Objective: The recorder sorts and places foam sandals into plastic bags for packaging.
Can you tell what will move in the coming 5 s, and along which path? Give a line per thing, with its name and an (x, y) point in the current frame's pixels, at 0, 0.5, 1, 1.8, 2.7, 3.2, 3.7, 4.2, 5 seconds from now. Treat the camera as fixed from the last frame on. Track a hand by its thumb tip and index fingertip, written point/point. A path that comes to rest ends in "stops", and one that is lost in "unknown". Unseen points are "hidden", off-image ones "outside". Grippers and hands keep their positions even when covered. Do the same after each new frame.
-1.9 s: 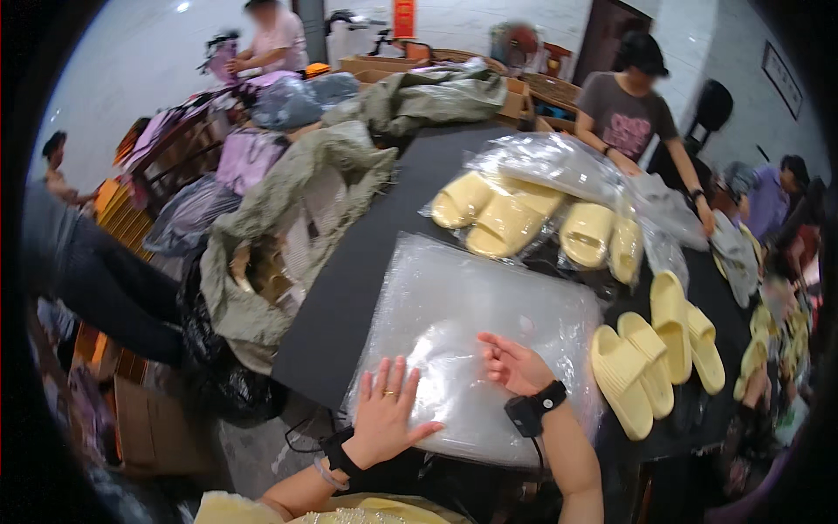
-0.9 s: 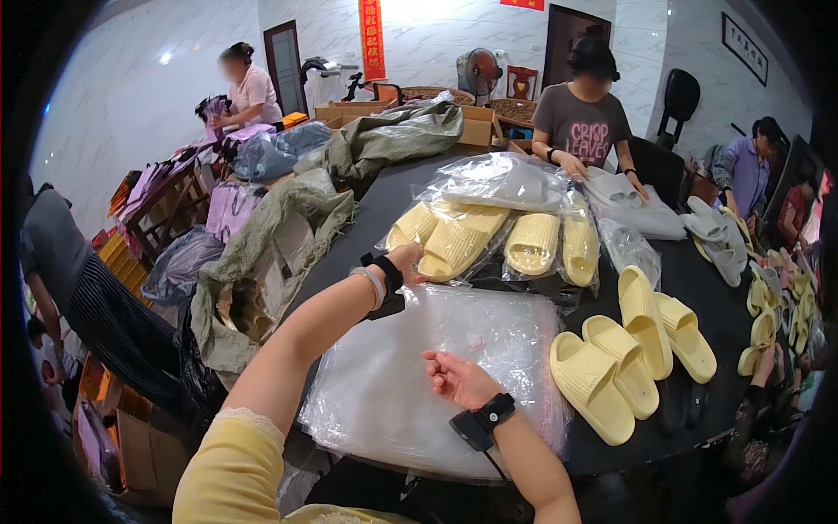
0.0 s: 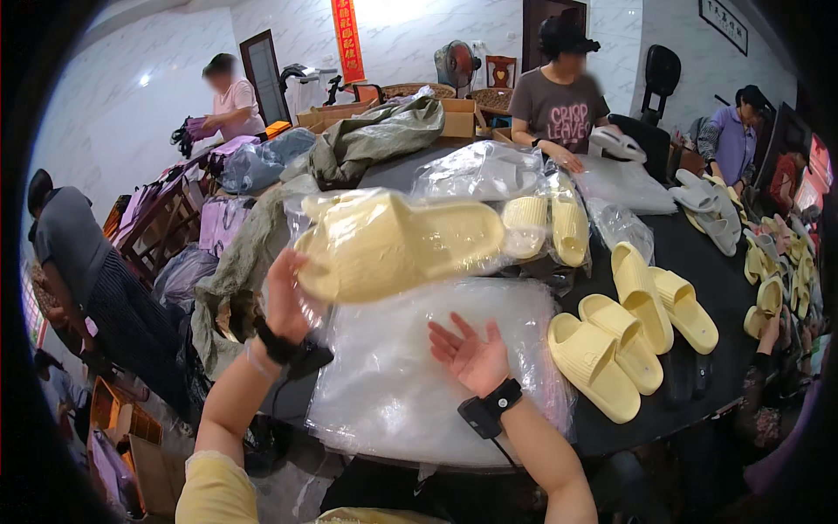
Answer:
pair of yellow foam sandals: (393, 245) (419, 347) (406, 360) (406, 359) (420, 364) (627, 324) (371, 394) (509, 341) (407, 356)
clear plastic bag: (406, 249) (437, 346) (427, 362) (427, 361) (437, 363) (434, 363) (441, 363) stops
left hand: (306, 252)/(327, 246) (334, 360)/(345, 359) (323, 397)/(309, 372) (323, 410)/(320, 413) (381, 443)/(353, 400) (390, 446)/(359, 398) (390, 442)/(376, 407) (408, 442)/(382, 399) (406, 442)/(384, 403)
right hand: (492, 317)/(450, 319) (511, 305)/(479, 303) (585, 333)/(576, 329) (560, 327)/(550, 324) (433, 375)/(429, 360) (643, 333)/(643, 318) (408, 419)/(401, 400) (516, 333)/(521, 331) (434, 357)/(421, 345)

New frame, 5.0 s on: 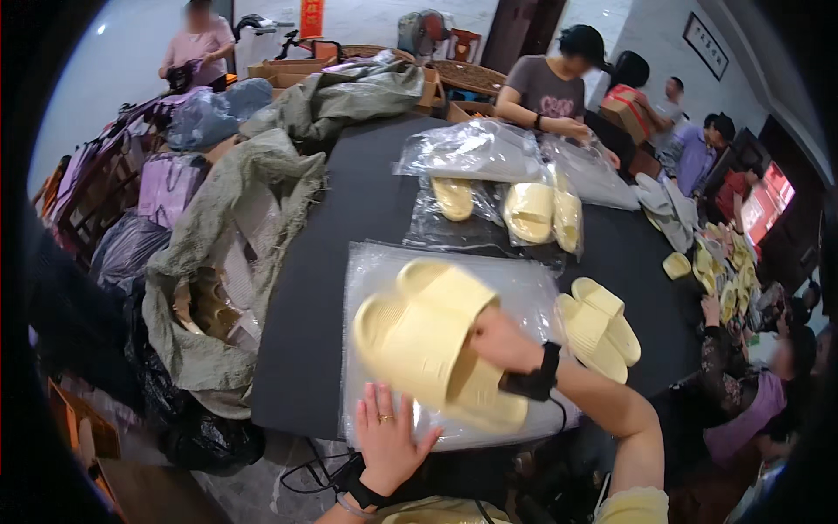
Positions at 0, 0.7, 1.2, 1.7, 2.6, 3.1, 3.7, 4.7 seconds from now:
pair of yellow foam sandals: (436, 341) (610, 322) (620, 321) stops
pair of yellow foam sandals: (543, 214) (543, 214) (543, 214) (543, 214) (549, 211) (626, 241) (474, 344) hidden
clear plastic bag: (543, 216) (543, 216) (543, 216) (543, 216) (552, 212) (635, 236) (482, 347) hidden
left hand: (435, 430)/(405, 392) (430, 430)/(396, 391) (430, 428)/(396, 390) (431, 441)/(414, 386) (519, 215)/(519, 221) (528, 197)/(536, 201) (376, 297)/(378, 302) (327, 295)/(331, 286)
right hand: (467, 340)/(449, 328) (618, 321)/(624, 318) (470, 354)/(445, 352) (478, 323)/(456, 327) (475, 321)/(453, 325) (496, 298)/(457, 313) (584, 282)/(559, 284) (462, 305)/(460, 284)

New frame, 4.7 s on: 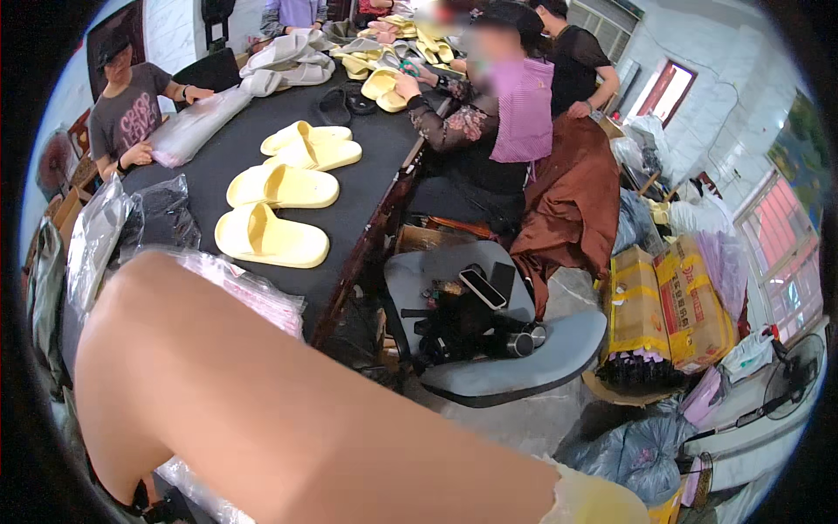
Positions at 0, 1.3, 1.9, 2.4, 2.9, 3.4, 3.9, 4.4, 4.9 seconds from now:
pair of yellow foam sandals: hidden (185, 407) (186, 404) (184, 411) (182, 404) (211, 315) (127, 357) (214, 409) (235, 319)
clear plastic bag: hidden (213, 385) (218, 382) (212, 387) (219, 381) (226, 368) (223, 429) (206, 371) (215, 386)
left hand: (145, 462)/(145, 452) (244, 511)/(226, 501) (253, 487)/(210, 487) (247, 467)/(207, 474) (254, 467)/(209, 474) (245, 469)/(206, 468) (249, 459)/(207, 464) (258, 463)/(216, 466) (252, 480)/(209, 477)
right hand: (158, 374)/(146, 361) (227, 267)/(227, 262) (262, 311)/(262, 310) (217, 367)/(168, 357) (207, 402)/(179, 394) (212, 314)/(215, 303) (138, 301)/(131, 310) (220, 395)/(228, 387) (234, 307)/(244, 298)

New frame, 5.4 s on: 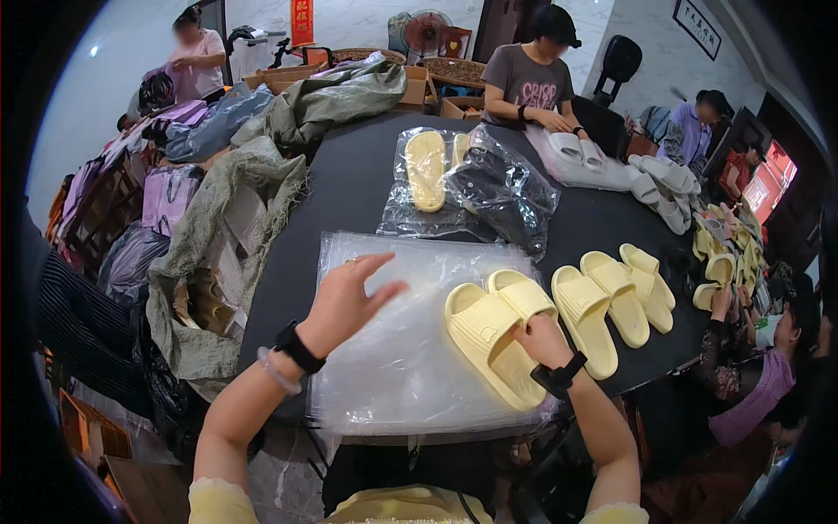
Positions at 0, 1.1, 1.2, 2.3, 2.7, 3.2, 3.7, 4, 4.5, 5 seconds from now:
pair of yellow foam sandals: (507, 334) (516, 327) (509, 326) (485, 332) (579, 293) (580, 286) stops
pair of light grey foam sandals: hidden hidden hidden hidden hidden hidden (215, 267) (215, 267) (229, 264) (188, 188)
clear plastic bag: hidden hidden hidden hidden hidden hidden (215, 267) (215, 267) (228, 264) (200, 203)
left hand: (391, 283)/(378, 256) (374, 399)/(358, 364) (375, 400)/(359, 366) (393, 411)/(359, 369) (386, 410)/(352, 369) (390, 410)/(354, 370) (392, 407)/(364, 369) (222, 269)/(229, 272) (228, 277)/(233, 289) (163, 215)/(179, 203)
right hand: (515, 330)/(522, 331) (527, 318)/(529, 312) (519, 321)/(519, 314) (493, 327)/(503, 329) (584, 284)/(592, 289) (524, 316)/(498, 302) (440, 269)/(425, 271) (434, 275)/(420, 279) (432, 281)/(419, 284) (427, 277)/(413, 278)

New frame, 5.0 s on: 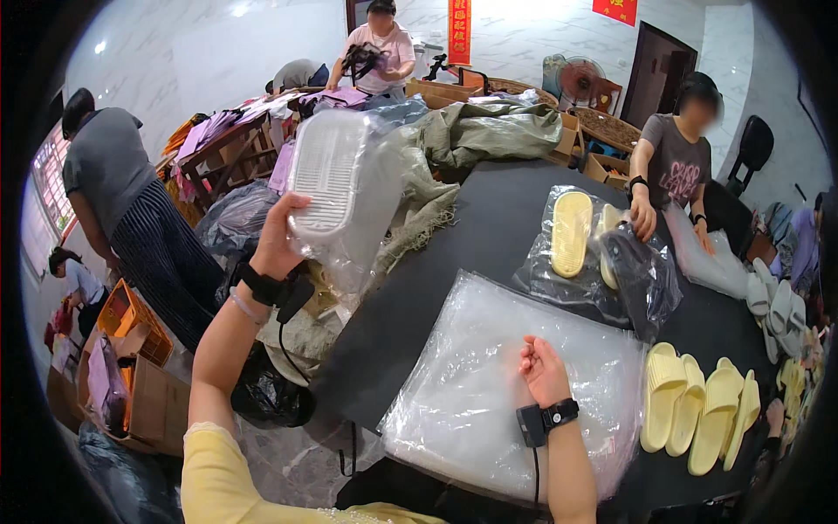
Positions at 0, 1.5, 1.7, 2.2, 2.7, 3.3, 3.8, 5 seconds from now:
pair of light grey foam sandals: (338, 183) (545, 381) (545, 381) (553, 375) (529, 376) (529, 377) (536, 382) (537, 393)
clear plastic bag: (347, 203) (546, 385) (546, 385) (552, 378) (534, 381) (533, 381) (541, 386) (544, 398)
left hand: (303, 199)/(322, 192) (418, 420)/(437, 387) (429, 396)/(430, 374) (414, 390)/(403, 391) (407, 403)/(399, 397) (409, 403)/(405, 397) (409, 405)/(407, 398) (466, 447)/(452, 395)
right hand: (540, 341)/(526, 338) (592, 448)/(606, 417) (644, 394)/(660, 381) (681, 318)/(674, 314) (628, 364)/(626, 365) (608, 359)/(619, 350) (622, 373)/(626, 376) (635, 368)/(638, 362)

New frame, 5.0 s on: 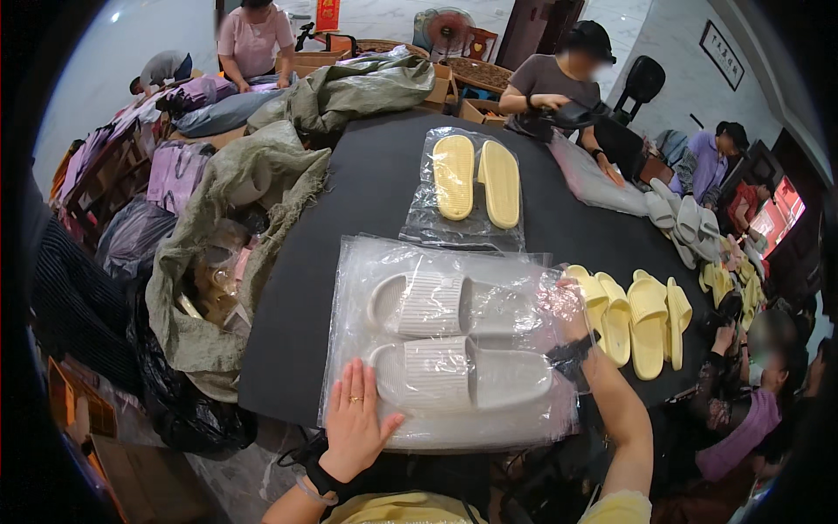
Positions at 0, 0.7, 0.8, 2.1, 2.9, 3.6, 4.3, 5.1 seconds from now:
pair of light grey foam sandals: (456, 341) (444, 346) (444, 347) (490, 324) (449, 278) (409, 343) (573, 293) (571, 299)
clear plastic bag: (465, 343) (455, 346) (455, 347) (441, 349) stops
left hand: (407, 415)/(373, 367) (386, 411)/(365, 372) (387, 412)/(365, 372) (405, 416)/(362, 371) (407, 416)/(380, 377) (406, 425)/(379, 392) (405, 415)/(374, 370) (413, 412)/(380, 370)
right hand: (547, 294)/(548, 287) (459, 362)/(441, 337) (452, 357)/(436, 337) (496, 322)/(493, 310) (464, 267)/(460, 257) (429, 344)/(422, 331) (588, 280)/(589, 274) (404, 278)/(391, 277)

